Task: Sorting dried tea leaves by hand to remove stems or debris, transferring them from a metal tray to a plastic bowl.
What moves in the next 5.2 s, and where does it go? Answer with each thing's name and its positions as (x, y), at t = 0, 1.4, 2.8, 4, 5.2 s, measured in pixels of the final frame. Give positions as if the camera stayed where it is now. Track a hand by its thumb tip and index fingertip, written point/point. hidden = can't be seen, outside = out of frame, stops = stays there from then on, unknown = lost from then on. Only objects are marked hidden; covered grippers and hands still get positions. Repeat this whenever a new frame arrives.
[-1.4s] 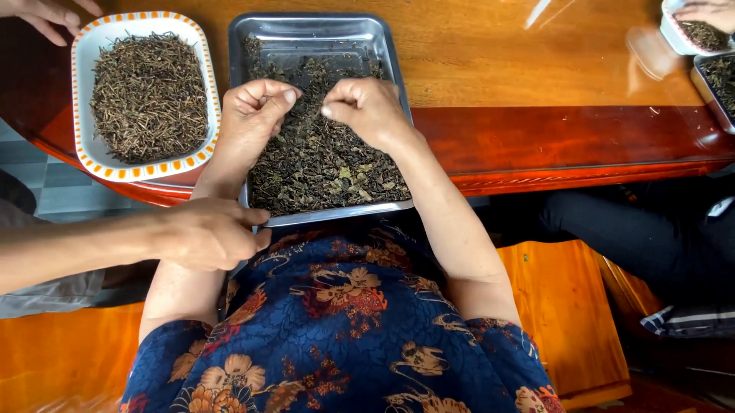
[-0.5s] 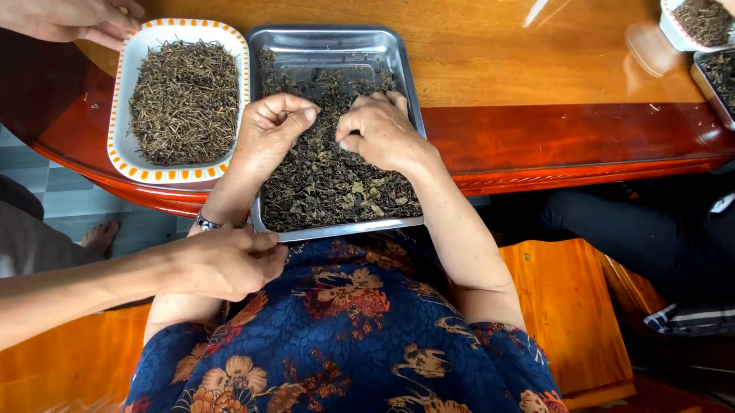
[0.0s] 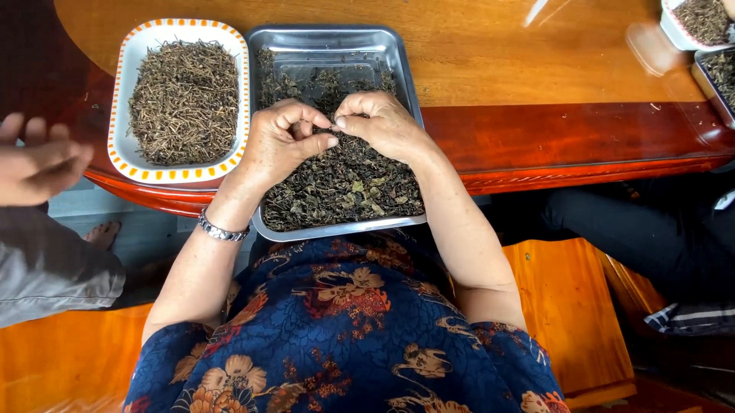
small bunch of tea stems: (297, 131) (292, 120) (284, 118) (285, 119) (293, 125)
left hand: (333, 137)/(328, 122) (324, 119)/(315, 111) (306, 105)/(317, 106) (312, 111)/(307, 119) (326, 125)/(321, 124)
right hand: (336, 125)/(335, 129) (325, 125)/(321, 119) (338, 117)/(336, 109) (329, 134)/(345, 136) (331, 125)/(325, 126)

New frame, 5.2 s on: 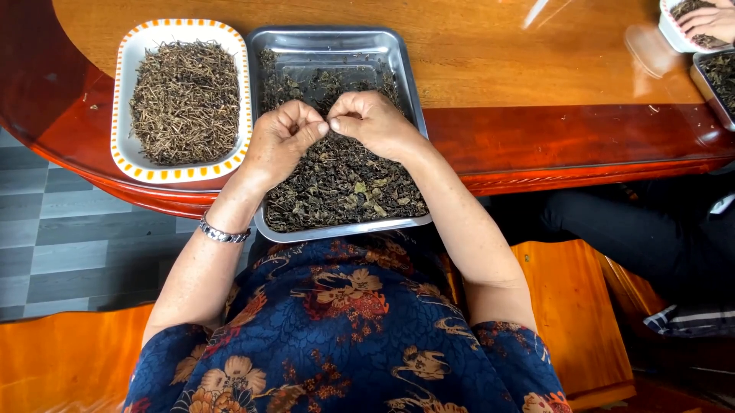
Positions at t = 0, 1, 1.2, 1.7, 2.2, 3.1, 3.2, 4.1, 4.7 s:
small bunch of tea stems: (294, 126) (294, 128) (292, 126) (286, 121) (287, 121) (285, 115) stops
left hand: (327, 126)/(322, 125) (328, 129)/(326, 115) (325, 123)/(322, 117) (298, 103)/(286, 113) (305, 109)/(291, 114) (291, 98)/(299, 93) (291, 98)/(300, 93) (306, 108)/(310, 104) (304, 105)/(309, 102)
right hand: (332, 126)/(326, 127) (329, 127)/(326, 128) (327, 122)/(324, 123) (348, 98)/(370, 119) (338, 115)/(335, 112) (330, 173)/(321, 167) (330, 175)/(321, 165) (336, 151)/(325, 146) (316, 172)/(316, 169)

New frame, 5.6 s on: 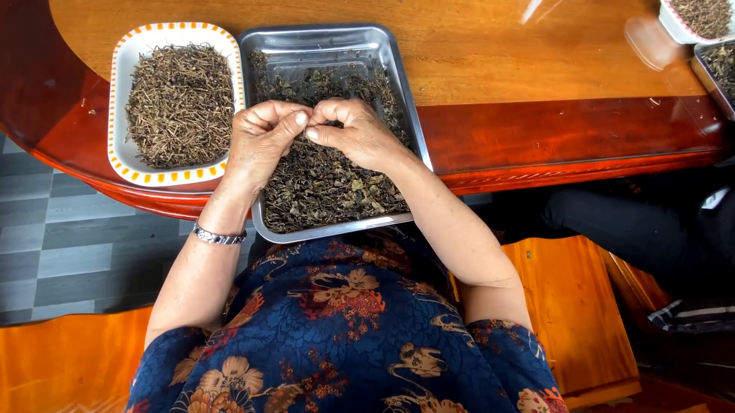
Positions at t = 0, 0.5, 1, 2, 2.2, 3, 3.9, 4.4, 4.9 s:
left hand: (307, 113)/(308, 108) (283, 96)/(291, 104) (274, 93)/(285, 87) (293, 104)/(288, 110) (285, 98)/(280, 108) (291, 101)/(286, 107) (323, 124)/(318, 109) (295, 102)/(290, 114) (288, 97)/(300, 95)
right hand: (308, 136)/(307, 136) (335, 124)/(338, 135) (310, 146)/(306, 146) (331, 113)/(331, 113) (329, 106)/(326, 112) (323, 106)/(319, 113) (320, 125)/(317, 127) (353, 145)/(350, 142) (347, 117)/(342, 117)

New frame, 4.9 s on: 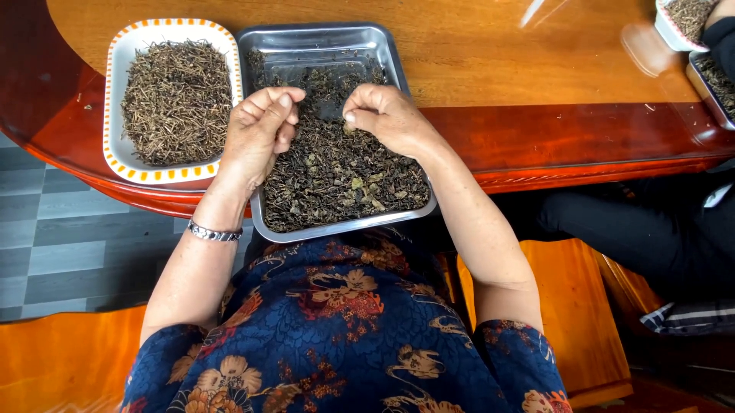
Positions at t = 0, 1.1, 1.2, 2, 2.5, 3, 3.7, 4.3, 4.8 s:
left hand: (289, 96)/(301, 94) (282, 118)/(284, 124) (288, 115)/(291, 117) (279, 86)/(267, 104) (284, 92)/(288, 88) (282, 93)/(292, 88) (289, 98)/(299, 93) stops
right hand: (349, 117)/(344, 117) (348, 113)/(335, 114) (341, 116)/(331, 116) (318, 107)/(314, 113) (332, 113)/(327, 116) (351, 137)/(347, 140) (353, 110)/(354, 108) (344, 124)/(336, 118) (356, 104)/(350, 105)

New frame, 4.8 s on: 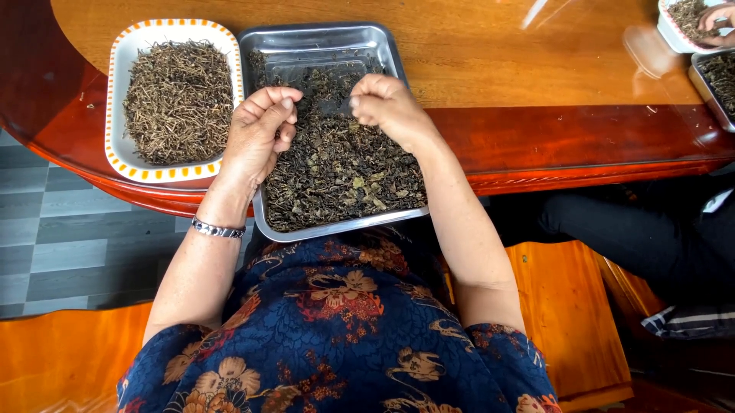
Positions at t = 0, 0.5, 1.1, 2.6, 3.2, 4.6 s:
left hand: (292, 101)/(299, 95) (291, 99)/(300, 94) (288, 99)/(296, 91) (281, 97)/(278, 97) (285, 100)/(291, 90) (193, 47)/(199, 89)
right hand: (357, 105)/(352, 106) (315, 105)/(307, 107) (311, 119)/(304, 118) (328, 143)/(327, 141) (350, 118)/(340, 113) (334, 71)/(321, 87)

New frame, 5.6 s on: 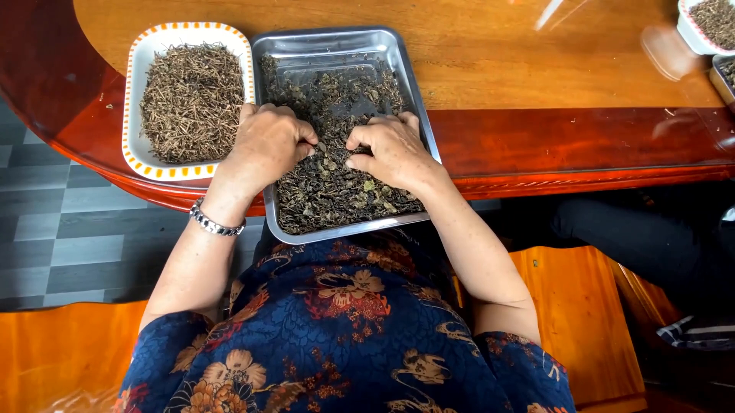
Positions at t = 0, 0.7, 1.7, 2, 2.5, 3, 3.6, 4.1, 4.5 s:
few thin tea stems: (319, 148) (324, 125) (293, 118) (295, 142) hidden hidden (300, 154) (291, 153) (305, 146)
left hand: (310, 152)/(312, 149) (324, 130)/(325, 123) (297, 109)/(302, 102) (302, 139)/(314, 123) (332, 196)/(336, 192) (326, 189)/(327, 196) (307, 142)/(307, 139) (298, 134)/(317, 124) (316, 146)/(329, 138)
right hand: (351, 162)/(350, 152) (355, 139)/(338, 133) (371, 143)/(367, 147) (378, 131)/(373, 126) (363, 193)/(357, 189) (365, 173)/(362, 181) (377, 151)/(377, 146) (364, 188)/(361, 195) (365, 153)/(361, 159)

